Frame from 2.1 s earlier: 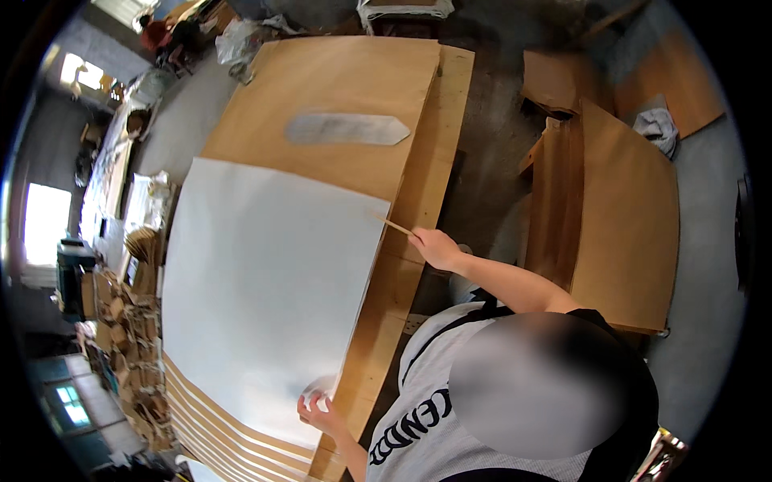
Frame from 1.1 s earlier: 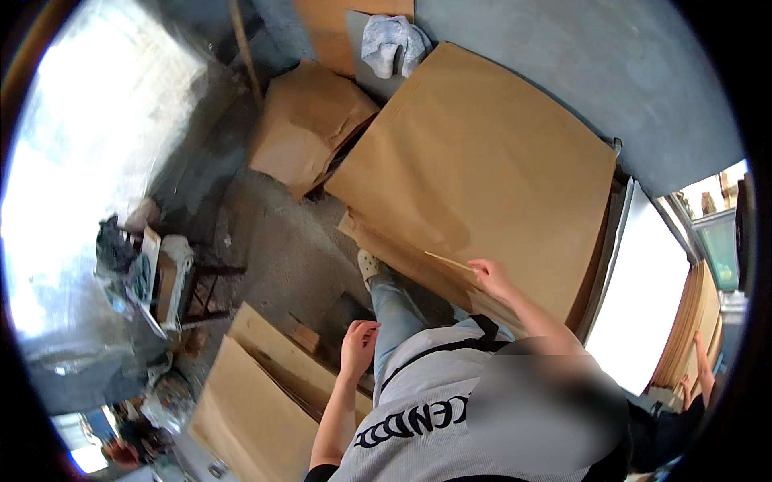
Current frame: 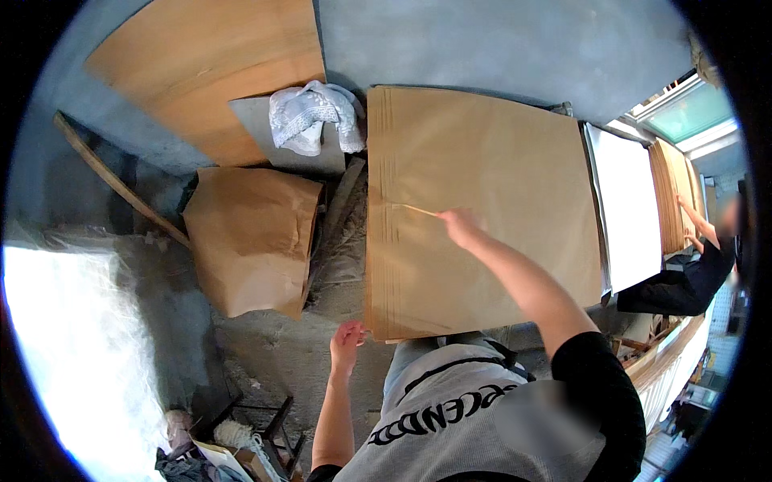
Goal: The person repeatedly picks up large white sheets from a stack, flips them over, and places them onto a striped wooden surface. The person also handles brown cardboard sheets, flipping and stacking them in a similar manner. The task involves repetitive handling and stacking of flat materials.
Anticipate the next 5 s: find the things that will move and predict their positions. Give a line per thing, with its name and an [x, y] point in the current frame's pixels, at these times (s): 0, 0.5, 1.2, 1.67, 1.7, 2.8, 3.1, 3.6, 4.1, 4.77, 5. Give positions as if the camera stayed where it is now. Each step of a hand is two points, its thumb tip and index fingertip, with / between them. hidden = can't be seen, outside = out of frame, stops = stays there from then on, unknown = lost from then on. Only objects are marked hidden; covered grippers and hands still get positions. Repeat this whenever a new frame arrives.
thin wooden stick: [426, 212] [430, 208] [439, 190] [431, 186] [423, 185] [502, 242] [571, 253] [577, 279] [564, 294] [550, 304] [555, 303]
thin bunch of brown paper sheets: [489, 205] [487, 212] [488, 211] [487, 212] [487, 212] [484, 234] [490, 235] [495, 250] [481, 235] [478, 225] [494, 226]
left hand: [357, 328]/[361, 325] [366, 321]/[368, 319] [391, 268]/[385, 262] [387, 270]/[380, 265] [387, 268]/[381, 263] [397, 327]/[403, 316] [457, 325]/[456, 320] [451, 334]/[454, 336] [467, 331]/[466, 334] [459, 332]/[466, 334] [453, 331]/[455, 332]
right hand: [446, 219]/[434, 217] [448, 215]/[442, 215] [454, 198]/[453, 201] [443, 194]/[441, 195] [439, 194]/[437, 195] [518, 262]/[516, 256] [580, 271]/[579, 266] [590, 289]/[586, 284] [584, 298]/[579, 294] [567, 314]/[563, 310] [565, 313]/[563, 311]

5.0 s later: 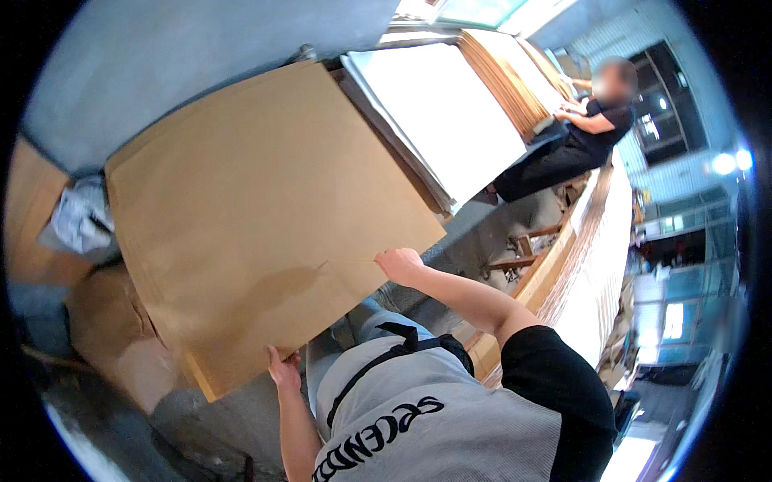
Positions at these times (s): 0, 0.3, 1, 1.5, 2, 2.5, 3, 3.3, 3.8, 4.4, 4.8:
thin wooden stick: [365, 260] [410, 232] [456, 198] [480, 159] [226, 294] [242, 355] [429, 204] [425, 199] [440, 208] [442, 221] [434, 226]
thin bunch of brown paper sheets: [265, 217] [278, 207] [260, 222] [262, 211] [179, 282] [197, 344] [359, 285] [351, 293] [185, 331] [189, 333] [165, 313]
large white sheet: [440, 114] [440, 114] [438, 125] [447, 110] [312, 208] [241, 215] [272, 207] [268, 209] [276, 227] [277, 234] [277, 226]
left hand: [270, 345]/[280, 342] [259, 352]/[266, 352] [247, 362]/[258, 365] [262, 362]/[267, 361] [276, 343]/[281, 337] [275, 346]/[287, 340] [272, 351]/[281, 348] [271, 356]/[278, 351] [251, 374]/[260, 370] [242, 374]/[250, 369] [238, 377]/[245, 372]
right hand: [385, 264]/[384, 262] [420, 240]/[420, 239] [456, 210]/[459, 212] [468, 165]/[463, 169] [246, 313]/[245, 309] [262, 352]/[272, 350] [412, 219]/[407, 222] [411, 201]/[413, 205] [428, 217]/[427, 224] [432, 229]/[432, 235] [424, 235]/[426, 240]

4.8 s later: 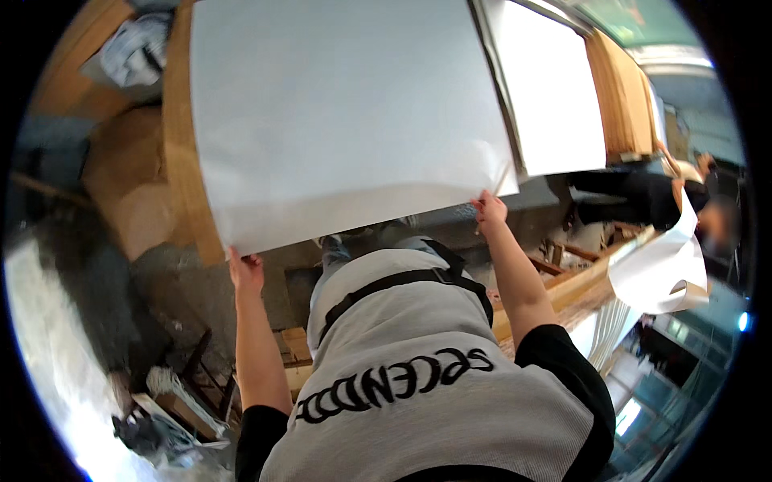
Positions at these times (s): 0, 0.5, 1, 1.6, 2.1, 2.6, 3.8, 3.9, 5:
thin wooden stick: [498, 187] [494, 198] [479, 196] [475, 189] [507, 148] [618, 228] hidden hidden [417, 395]
thin bunch of brown paper sheets: [186, 157] [181, 144] [178, 121] [196, 115] [317, 7] [621, 150] [626, 447] [623, 467] hidden
large white sheet: [344, 108] [344, 117] [352, 105] [357, 109] [423, 77] [628, 172] hidden hidden [510, 392]
left hand: [233, 248]/[243, 245] [223, 250]/[233, 247] [220, 249]/[232, 249] [253, 236]/[264, 241] [188, 152]/[206, 146] unknown
right hand: [485, 190]/[484, 196] [477, 201]/[476, 204] [468, 205]/[463, 209] [463, 202]/[458, 210] [496, 165]/[497, 183] [604, 224]/[596, 230] outside outside [428, 386]/[423, 380]

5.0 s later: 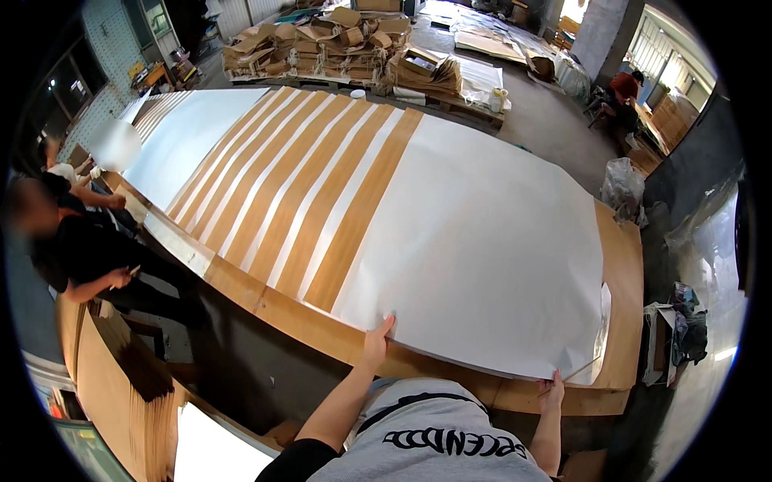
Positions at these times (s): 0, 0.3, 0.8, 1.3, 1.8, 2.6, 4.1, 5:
thin wooden stick: [574, 374] [569, 377] [575, 374] [575, 375] [574, 376] [572, 380] [560, 378] [553, 365]
large white sheet: [482, 253] [476, 241] [474, 248] [472, 260] [467, 262] [468, 262] [498, 271] [534, 280]
left hand: [390, 318]/[390, 309] [387, 322]/[390, 315] [392, 321]/[394, 315] [339, 309]/[343, 314] [334, 305]/[338, 315] [333, 306]/[337, 313] [318, 294]/[324, 302] [488, 338]/[494, 320]
right hand: [560, 371]/[555, 369] [559, 371]/[554, 370] [562, 371]/[556, 368] [565, 369]/[559, 366] [564, 368]/[556, 366] [563, 373]/[556, 368] [548, 376]/[539, 379] [542, 374]/[532, 379]

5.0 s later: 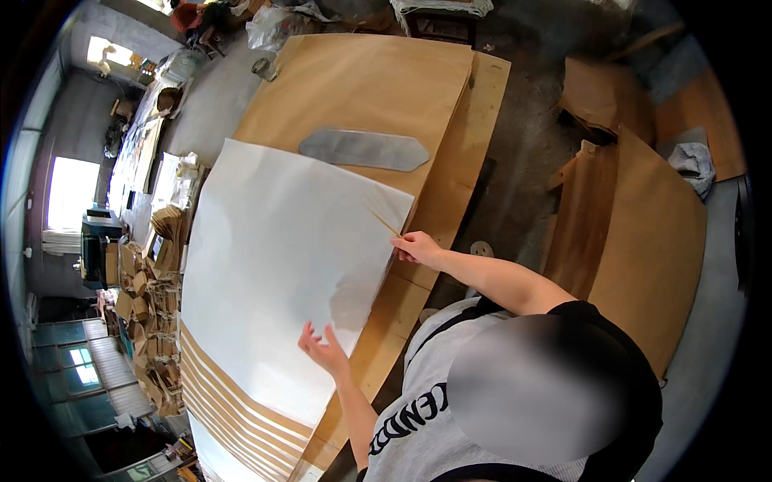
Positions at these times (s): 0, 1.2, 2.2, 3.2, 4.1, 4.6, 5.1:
thin wooden stick: [387, 225] [517, 161] [619, 220] [671, 204] [665, 193] [663, 201] [659, 208]
flat pointed metal blade: [363, 149] [511, 114] [501, 118] hidden hidden hidden hidden
thick batch of brown paper sheets: [651, 247] [651, 247] [651, 247] [670, 243] [668, 244] [665, 250] [659, 259]
left hand: [328, 329]/[310, 325] [347, 317]/[323, 301] [556, 175]/[556, 173] [615, 130]/[612, 132] [545, 122]/[542, 123] [536, 119]/[534, 121] [537, 113]/[534, 116]
right hand: [394, 244]/[400, 253] [501, 161]/[503, 165] [617, 233]/[610, 233] [671, 213]/[670, 203] [665, 196]/[664, 191] [663, 201]/[660, 199] [660, 216]/[661, 212]

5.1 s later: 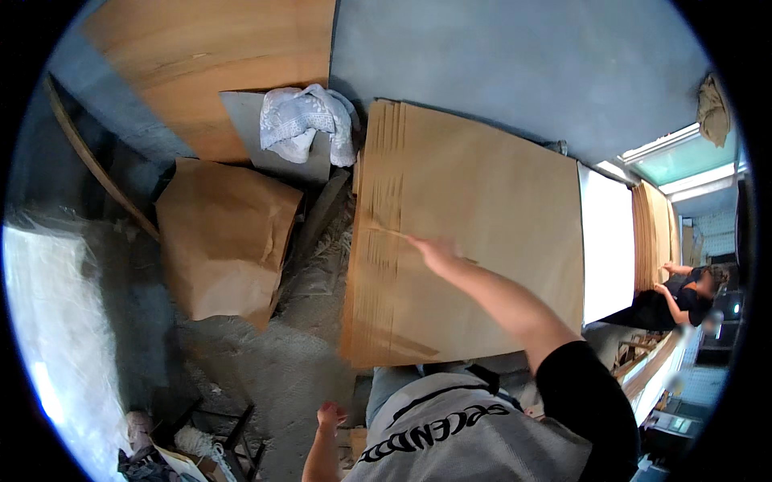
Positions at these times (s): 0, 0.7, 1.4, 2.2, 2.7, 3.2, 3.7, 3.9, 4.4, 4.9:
thin wooden stick: [410, 239] [414, 232] [395, 247] [423, 259] [440, 269] [459, 259] [449, 236] [417, 222] [441, 229] [473, 245]
thick batch of brown paper sheets: [476, 235] [486, 239] [483, 243] [496, 244] [491, 246] [496, 246] [488, 243] [496, 242] [497, 244] [498, 251]
left hand: [334, 404]/[337, 404] [332, 409]/[334, 409] [334, 398]/[336, 398] [327, 413]/[328, 413] [324, 419]/[327, 418] [326, 412]/[326, 414] [324, 415]/[325, 416] [326, 412]/[328, 412] [330, 405]/[331, 407] [329, 401]/[332, 402]
right hand: [426, 242]/[414, 234] [411, 235]/[411, 241] [403, 253]/[394, 251] [425, 262]/[414, 262] [439, 271]/[430, 269] [460, 258]/[444, 253] [456, 241]/[441, 234] [422, 228]/[406, 224] [443, 233]/[428, 229] [475, 249]/[465, 239]

